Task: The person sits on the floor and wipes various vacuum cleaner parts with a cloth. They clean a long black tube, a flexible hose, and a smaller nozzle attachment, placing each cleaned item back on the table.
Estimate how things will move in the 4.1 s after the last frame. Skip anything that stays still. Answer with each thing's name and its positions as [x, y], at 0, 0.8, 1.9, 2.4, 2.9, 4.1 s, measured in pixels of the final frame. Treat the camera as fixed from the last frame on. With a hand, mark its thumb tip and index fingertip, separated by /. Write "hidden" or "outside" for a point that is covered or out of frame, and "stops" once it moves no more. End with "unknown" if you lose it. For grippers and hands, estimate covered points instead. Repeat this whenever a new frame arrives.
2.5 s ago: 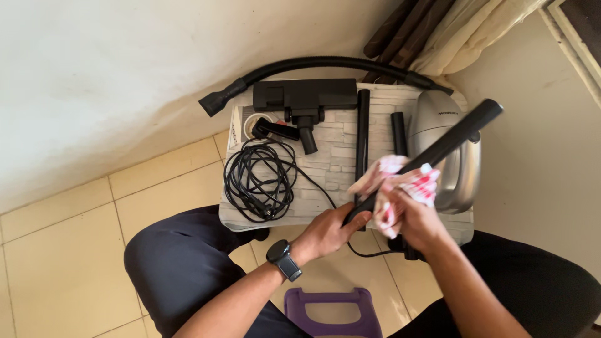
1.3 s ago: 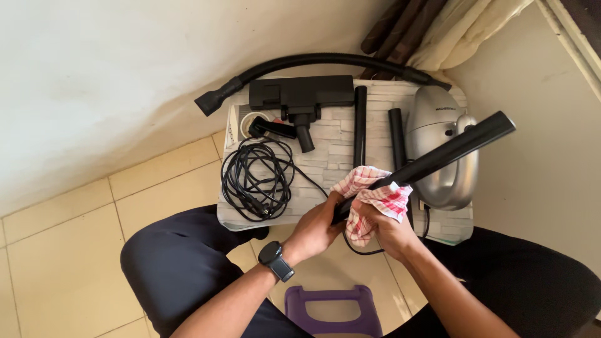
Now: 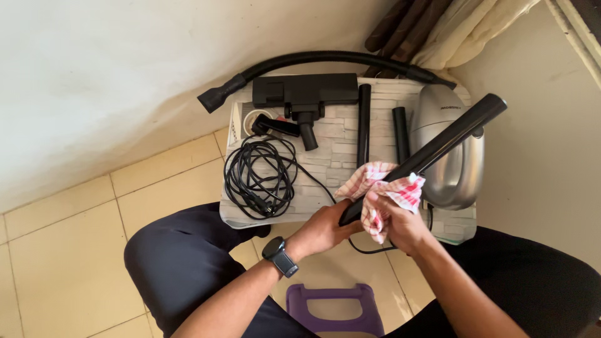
red and white checked cloth: [385, 195] [415, 180] [433, 178] [438, 173] [501, 154] [381, 198]
black vacuum extension tube: [422, 160] [432, 161] [422, 183] [423, 184] [444, 188] [413, 154]
left hand: [368, 225]/[354, 215] [370, 229]/[354, 212] [374, 218]/[367, 219] [376, 214]/[368, 224] [384, 230]/[370, 227] [363, 208]/[357, 210]
right hand: [374, 194]/[373, 210] [405, 179]/[396, 185] [422, 177]/[415, 180] [428, 165]/[419, 188] [518, 138]/[503, 171] [376, 199]/[370, 217]

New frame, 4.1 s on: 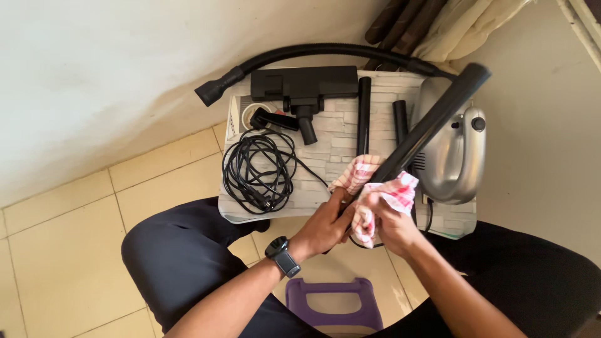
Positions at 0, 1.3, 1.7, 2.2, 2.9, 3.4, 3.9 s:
red and white checked cloth: [377, 194] [514, 142] [435, 165] [390, 182] [379, 172] [376, 174] [375, 176]
black vacuum extension tube: [408, 150] [438, 179] [392, 119] [391, 152] [373, 147] stops
left hand: [359, 205]/[353, 207] [369, 220]/[351, 210] [349, 197]/[339, 189] [356, 224]/[364, 206] [350, 233]/[358, 210] stops
right hand: [372, 196]/[366, 214] [553, 144]/[519, 177] [433, 150]/[407, 163] [373, 177]/[376, 181] [372, 164]/[377, 168] [371, 173]/[374, 157] [372, 176]/[375, 154]

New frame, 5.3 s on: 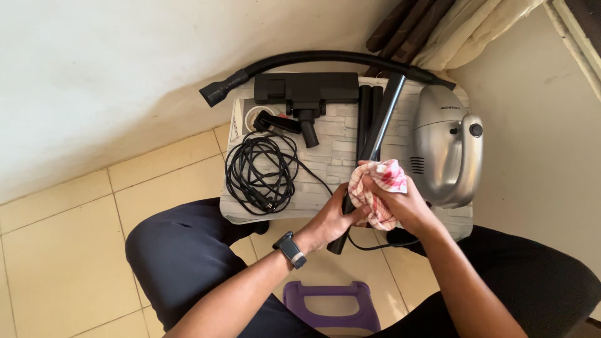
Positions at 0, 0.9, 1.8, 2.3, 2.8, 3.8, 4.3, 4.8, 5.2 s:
red and white checked cloth: [378, 188] [424, 164] [454, 167] [447, 165] [412, 179] [430, 173] [447, 167] [417, 180] [417, 181]
black vacuum extension tube: [371, 155] [412, 166] [425, 178] [424, 178] [420, 163] [421, 177] [423, 181] [424, 169] [423, 172]
left hand: [369, 206]/[361, 185] [376, 218]/[364, 205] [377, 220]/[372, 215] [375, 214]/[366, 225] [371, 209]/[367, 217] [375, 216]/[363, 220] [379, 218]/[367, 226] [376, 213]/[367, 220] [374, 217]/[365, 217]
right hand: [368, 177]/[361, 165] [423, 151]/[416, 172] [465, 146]/[450, 175] [454, 146]/[444, 179] [409, 169]/[402, 194] [434, 161]/[406, 186] [447, 154]/[422, 169] [421, 172]/[409, 190] [416, 174]/[408, 189]

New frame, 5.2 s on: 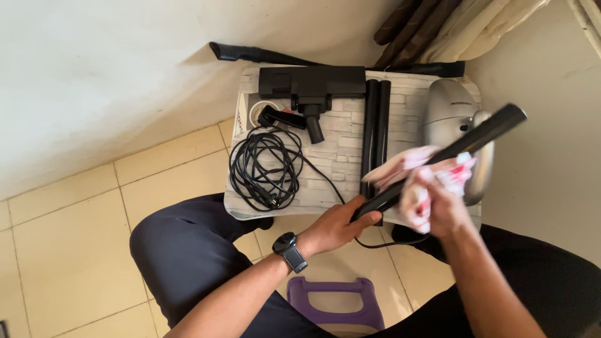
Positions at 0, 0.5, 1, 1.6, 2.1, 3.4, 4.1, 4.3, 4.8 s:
red and white checked cloth: [423, 178] [455, 162] [459, 158] [474, 158] [493, 161] [398, 196] [448, 173] [404, 188] [393, 192]
black vacuum extension tube: [429, 169] [481, 147] [487, 142] [494, 144] [509, 152] [409, 166] [448, 171] [437, 158] [432, 148]
black flexible vacuum hose: [321, 65] [321, 65] [327, 55] [326, 33] [338, 94] [358, 141] stops
left hand: [378, 216]/[369, 216] [248, 74]/[238, 90] [222, 50]/[225, 53] [160, 58]/[176, 58] [245, 215]/[241, 183] [368, 211]/[366, 203] [374, 218]/[372, 223] [359, 200]/[365, 216] [371, 207]/[370, 218]
right hand: [422, 171]/[413, 187] [457, 151]/[442, 164] [464, 145]/[450, 150] [479, 144]/[461, 156] [502, 145]/[488, 162] [378, 190]/[377, 183] [452, 160]/[437, 168] [403, 176]/[396, 176] [392, 189]/[382, 192]

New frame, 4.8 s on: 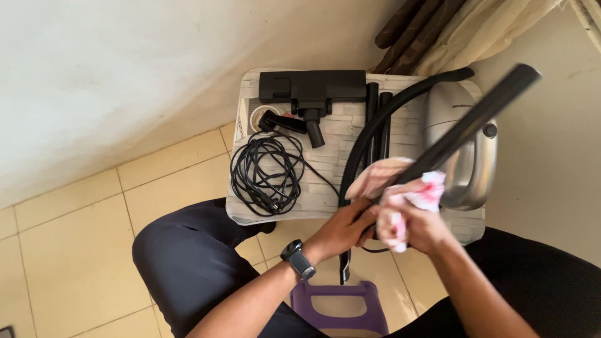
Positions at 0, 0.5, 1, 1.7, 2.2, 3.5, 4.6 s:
red and white checked cloth: [399, 195] [465, 174] [493, 167] [499, 159] [480, 166] [393, 181] [468, 173]
black vacuum extension tube: [439, 151] [451, 177] [461, 181] [446, 181] [404, 170] [338, 136] [448, 182]
left hand: [378, 210]/[376, 221] [384, 222]/[369, 237] [388, 225]/[378, 234] [372, 224]/[363, 210] [310, 182]/[306, 162] [344, 188]/[345, 167] [384, 232]/[369, 218]
right hand: [398, 192]/[388, 195] [472, 163]/[456, 166] [494, 155]/[478, 163] [510, 149]/[497, 170] [493, 148]/[473, 162] [427, 167]/[388, 170] [476, 151]/[427, 165]

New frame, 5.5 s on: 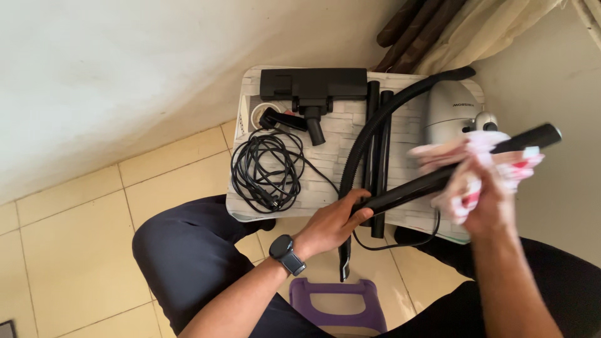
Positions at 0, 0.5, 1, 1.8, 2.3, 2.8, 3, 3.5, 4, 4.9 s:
red and white checked cloth: [477, 167] [499, 163] [418, 188] [488, 162] [422, 185] [399, 196] [442, 177] [387, 198] [468, 168] [392, 195]
black vacuum extension tube: [451, 176] [460, 179] [452, 155] [457, 174] [439, 160] [435, 160] [445, 164] [435, 154] [452, 172] [434, 158]
left hand: [370, 209]/[367, 197] [383, 233]/[371, 212] [369, 208]/[368, 195] [376, 213]/[375, 202] [378, 225]/[364, 205] [365, 202]/[363, 196] [378, 221]/[367, 201] [365, 208]/[368, 194] [378, 215]/[375, 211] [368, 211]/[367, 198]
right hand: [480, 156]/[438, 162] [513, 153]/[496, 192] [405, 172]/[383, 175] [483, 153]/[456, 163] [410, 177]/[394, 184] [387, 183]/[380, 199] [440, 172]/[416, 181] [369, 211]/[365, 213] [471, 160]/[440, 169] [382, 187]/[377, 192]

